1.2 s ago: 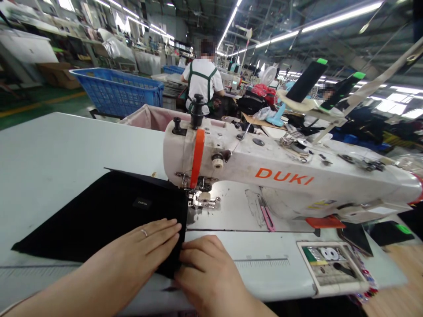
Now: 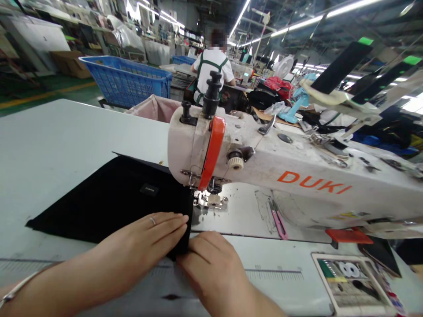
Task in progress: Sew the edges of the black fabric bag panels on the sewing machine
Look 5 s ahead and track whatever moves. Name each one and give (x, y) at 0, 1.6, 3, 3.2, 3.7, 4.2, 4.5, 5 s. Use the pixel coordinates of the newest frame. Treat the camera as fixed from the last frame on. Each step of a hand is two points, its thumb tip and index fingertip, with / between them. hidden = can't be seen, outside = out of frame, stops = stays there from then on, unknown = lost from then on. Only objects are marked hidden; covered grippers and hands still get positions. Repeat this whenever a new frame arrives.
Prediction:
black fabric bag panel: (122, 203) (124, 203) (131, 188) (132, 183) (136, 166) (138, 160) (139, 159) (123, 265)
left hand: (154, 241)/(187, 230) (165, 258)/(189, 264) (177, 239)/(185, 246) (179, 231)/(186, 236) (185, 204)/(189, 212) (186, 189)/(191, 195) (180, 189)/(191, 194) (166, 216)/(188, 207)
right hand: (180, 261)/(177, 267) (183, 282)/(176, 282) (193, 253)/(181, 246) (193, 247)/(182, 238) (195, 226)/(189, 212) (194, 219)/(191, 205) (208, 210)/(201, 211) (211, 207)/(205, 206)

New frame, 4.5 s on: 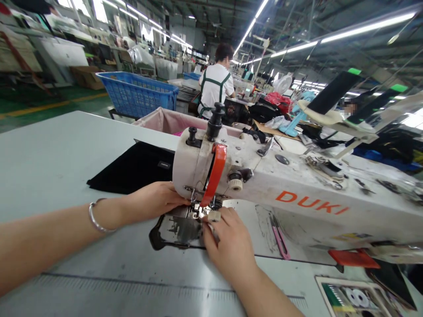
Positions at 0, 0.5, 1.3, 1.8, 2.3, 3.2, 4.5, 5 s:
black fabric bag panel: (144, 170) (119, 280) (131, 285) (125, 282) (124, 288) (121, 295) (127, 271) (141, 235)
left hand: (181, 200)/(192, 206) (166, 228)/(188, 219) (176, 230)/(189, 230) outside/(179, 314) outside outside outside unknown
right hand: (208, 224)/(201, 224) (212, 220)/(205, 219) (184, 256)/(183, 232) outside outside outside unknown

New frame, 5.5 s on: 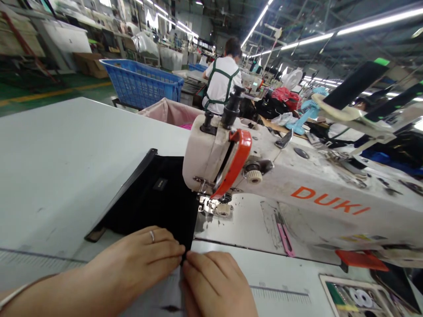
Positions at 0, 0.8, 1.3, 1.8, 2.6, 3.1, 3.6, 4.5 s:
black fabric bag panel: (157, 198) (167, 167) (168, 160) (165, 157) (125, 260) (129, 247) (128, 239) (148, 184)
left hand: (161, 263)/(187, 263) (184, 205)/(195, 212) (190, 193)/(201, 201) (187, 193)/(195, 198) (175, 216)/(193, 208) outside/(193, 267) (172, 295)/(189, 261) (181, 221)/(195, 212)
right hand: (191, 271)/(181, 265) (201, 227)/(196, 213) (202, 221)/(197, 213) (217, 215)/(215, 215) (199, 231)/(195, 227) (210, 277)/(211, 305) (204, 245)/(191, 245) (208, 229)/(194, 215)

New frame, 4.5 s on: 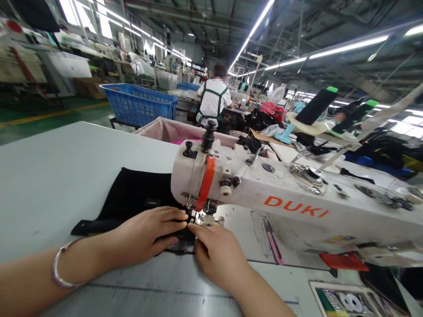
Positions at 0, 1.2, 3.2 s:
black fabric bag panel: (142, 201) (146, 193) hidden
left hand: (174, 236)/(188, 226) (184, 215)/(188, 220) unknown
right hand: (200, 243)/(186, 229) (199, 229)/(192, 228) (204, 230)/(193, 228)

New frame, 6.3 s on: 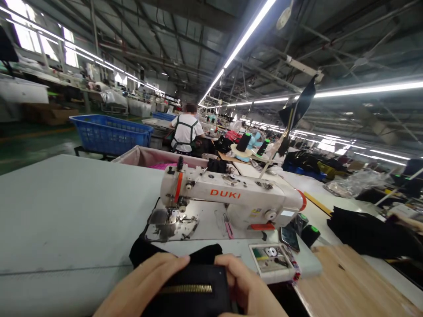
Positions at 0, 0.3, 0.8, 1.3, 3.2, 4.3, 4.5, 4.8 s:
black fabric bag panel: (185, 282) (168, 295) (160, 290) (159, 291) (158, 287) (95, 277) (117, 241) (113, 248)
right hand: outside/(208, 282) (190, 284)/(192, 272) (170, 300)/(172, 293) (170, 292)/(172, 292) (173, 289)/(167, 274) (143, 257)/(139, 258) (163, 233)/(160, 235) (165, 240)/(160, 240)

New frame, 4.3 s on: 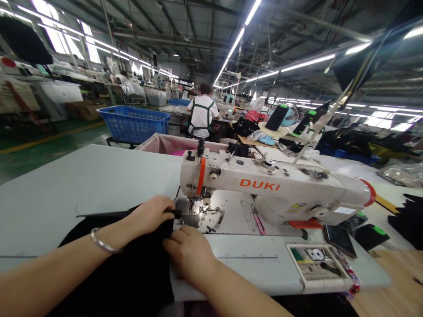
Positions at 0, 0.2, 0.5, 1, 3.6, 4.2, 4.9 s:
black fabric bag panel: (126, 264) (143, 229) (140, 236) (140, 225) (153, 229) (144, 227) (144, 223)
left hand: (173, 214)/(173, 216) (188, 197)/(189, 193) (180, 218)/(189, 217) (182, 217)/(193, 214) unknown
right hand: (169, 247)/(166, 247) (187, 223)/(184, 225) (190, 231)/(184, 230) (191, 228)/(186, 230) (216, 238)/(194, 234) (205, 218)/(204, 221) (191, 247)/(191, 249)

